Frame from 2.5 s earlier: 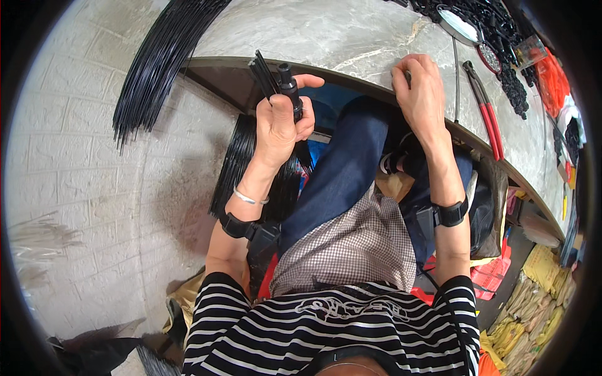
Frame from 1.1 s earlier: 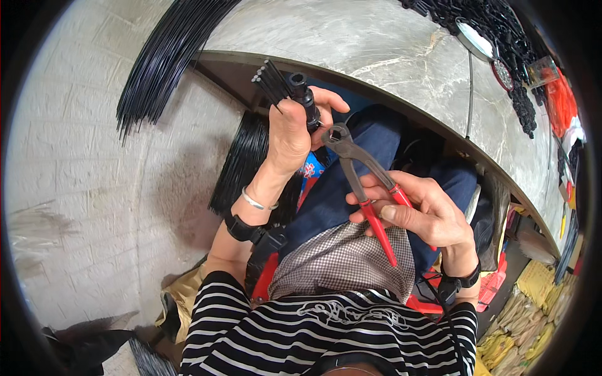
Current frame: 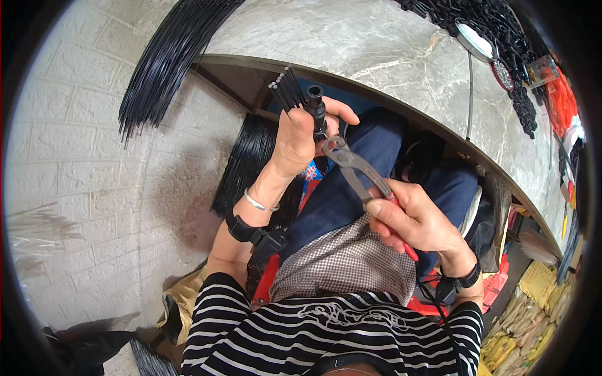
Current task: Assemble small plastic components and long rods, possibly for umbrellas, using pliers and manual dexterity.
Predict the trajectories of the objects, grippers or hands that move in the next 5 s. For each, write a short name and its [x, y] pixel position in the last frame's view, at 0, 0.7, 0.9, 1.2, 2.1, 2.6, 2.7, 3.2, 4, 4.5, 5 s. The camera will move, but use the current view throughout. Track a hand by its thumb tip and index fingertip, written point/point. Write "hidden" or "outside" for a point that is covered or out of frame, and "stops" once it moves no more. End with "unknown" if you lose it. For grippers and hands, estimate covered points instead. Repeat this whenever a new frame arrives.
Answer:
black umbrella rib assembly: [303, 102] [282, 90] [285, 87] [285, 94] [217, 151] [234, 125] [241, 117] [276, 109] [273, 111] [258, 115] [243, 117]
red-handled pliers: [365, 183] [454, 85] [462, 101] stops
tiny metal wire sleeve: hidden hidden hidden hidden hidden [299, 152] [303, 142] [314, 140] [312, 141] [298, 142] [283, 140]
left hand: [286, 115]/[347, 118] [270, 96]/[306, 116] [279, 92]/[313, 111] [269, 85]/[302, 107] [215, 158]/[252, 146] [227, 148]/[292, 128] [237, 140]/[299, 117] [274, 135]/[319, 98] [271, 137]/[321, 104] [252, 135]/[310, 113] [229, 139]/[301, 114]
right hand: [374, 206]/[373, 216] [450, 98]/[455, 84] [418, 84]/[420, 79] [413, 91]/[412, 90] [321, 173]/[320, 169] [312, 152]/[311, 137] [316, 146]/[317, 129] [327, 143]/[329, 122] [328, 142]/[328, 128] [311, 145]/[314, 131] [292, 137]/[304, 120]

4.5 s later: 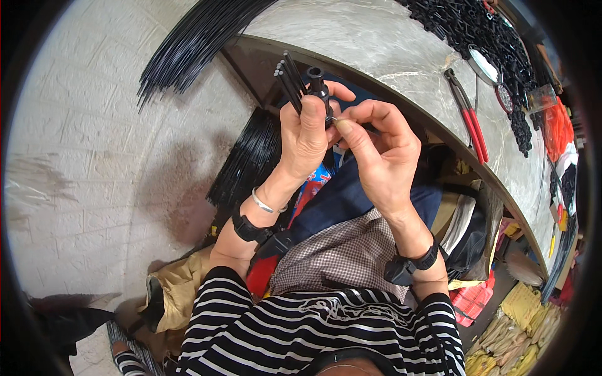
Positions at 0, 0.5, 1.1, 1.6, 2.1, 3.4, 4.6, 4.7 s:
black umbrella rib assembly: [306, 88] [288, 89] [240, 91] [187, 90] [221, 112] [247, 116] [285, 91] [276, 104]
red-handled pliers: [468, 113] [468, 113] [461, 103] [474, 109] [328, 178] [342, 183] [348, 171] [330, 157]
tiny metal wire sleeve: [335, 119] [319, 117] hidden hidden hidden hidden hidden hidden
left hand: [308, 98]/[345, 99] [280, 100]/[335, 99] [228, 92]/[271, 93] [167, 101]/[226, 80] [195, 129]/[285, 104] [226, 133]/[307, 125] [265, 90]/[336, 108] [250, 79]/[311, 86]
right hand: [347, 123]/[350, 112] [329, 115]/[341, 102] [449, 110]/[459, 96] [475, 117]/[474, 116] [353, 203]/[329, 183] [354, 194]/[340, 196] [364, 203]/[364, 190] [348, 191]/[348, 179]

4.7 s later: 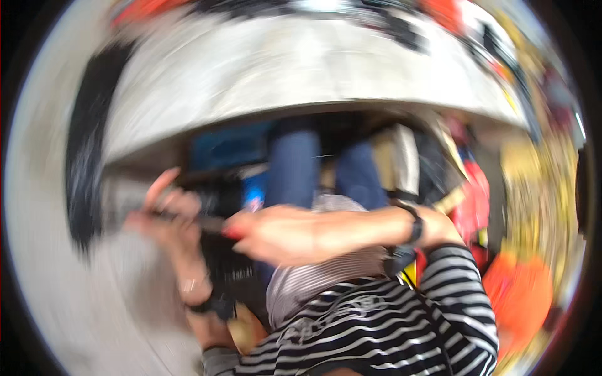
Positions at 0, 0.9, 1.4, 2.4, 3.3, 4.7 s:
black umbrella rib assembly: [155, 216] [143, 238] [219, 199] [485, 150] [430, 210] [438, 173]
red-handled pliers: [221, 227] [328, 53] stops
right hand: [249, 251]/[245, 237] [347, 86]/[338, 81] [377, 217]/[329, 195] [494, 133]/[474, 129] [402, 198]/[401, 181] [430, 129]/[436, 136]

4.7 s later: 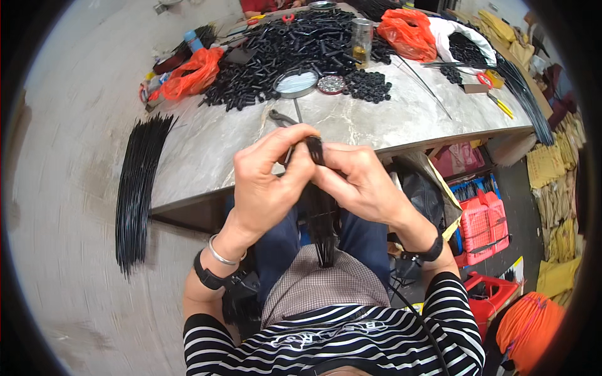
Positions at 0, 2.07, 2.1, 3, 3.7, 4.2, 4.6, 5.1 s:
black umbrella rib assembly: [321, 207] [292, 185] [291, 185] [314, 190] [309, 199] [295, 205] [291, 213] [284, 209]
round black plastic notch cap: hidden [378, 117] [378, 117] [337, 105] [310, 142] [297, 139] [284, 146] [277, 149]
left hand: [303, 153]/[313, 134] [275, 163]/[266, 140] [275, 163]/[266, 140] [317, 150]/[308, 124] [309, 163]/[309, 130] [289, 152]/[286, 131] [280, 158]/[279, 138] [280, 163]/[276, 136]
right hand: [315, 178]/[334, 181] [392, 117]/[390, 113] [392, 117]/[390, 113] [345, 109]/[335, 97] [335, 150]/[310, 129] [310, 154]/[290, 125] [298, 155]/[288, 140] [293, 161]/[282, 143]

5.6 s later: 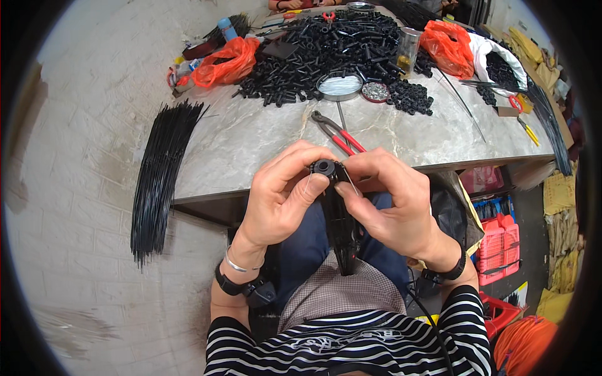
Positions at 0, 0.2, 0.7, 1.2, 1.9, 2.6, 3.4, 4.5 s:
black umbrella rib assembly: [340, 224] [341, 220] [346, 221] [347, 228] [342, 227] [347, 223] [359, 209] [338, 142]
round black plastic notch cap: [324, 168] [324, 162] [329, 165] [328, 164] [326, 154] [329, 148] [364, 144] hidden
left hand: [330, 178]/[334, 159] [330, 173]/[337, 155] [336, 176]/[345, 160] [332, 176]/[342, 161] [327, 165]/[333, 144] [337, 167]/[331, 137] [358, 155]/[365, 127] [331, 124]/[335, 113]
right hand: [345, 188]/[346, 167] [347, 183]/[349, 165] [352, 190]/[350, 175] [348, 196]/[350, 183] [345, 181]/[349, 168] [348, 177]/[352, 161] [368, 181]/[364, 169] [354, 173]/[358, 172]

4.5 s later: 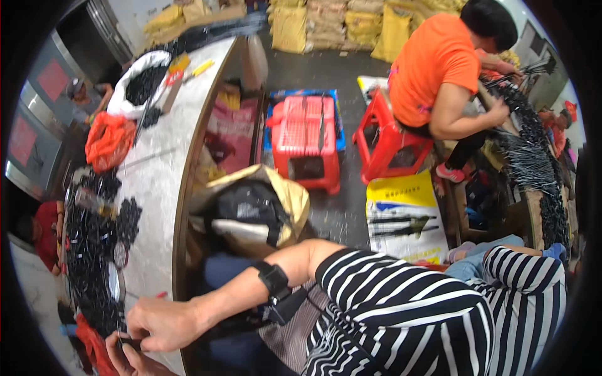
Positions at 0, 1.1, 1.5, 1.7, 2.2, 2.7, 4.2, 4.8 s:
black umbrella rib assembly: [132, 344] [191, 353] [213, 359] [205, 357] [159, 356] outside [185, 373] [175, 371]
red-handled pliers: [160, 296] [160, 296] [160, 296] [160, 296] [160, 296] [160, 296] [160, 296] [143, 302]
round black plastic notch cap: hidden hidden hidden hidden hidden outside [171, 373] [173, 372]
left hand: [122, 341]/[115, 333] [122, 362]/[109, 343] outside/[112, 359] outside/[117, 349] [147, 373]/[124, 339] unknown
right hand: [150, 344]/[152, 338] [167, 371]/[159, 350] outside [189, 375]/[185, 372] [189, 352]/[186, 340] outside [168, 359]/[178, 355] [155, 311]/[158, 303]

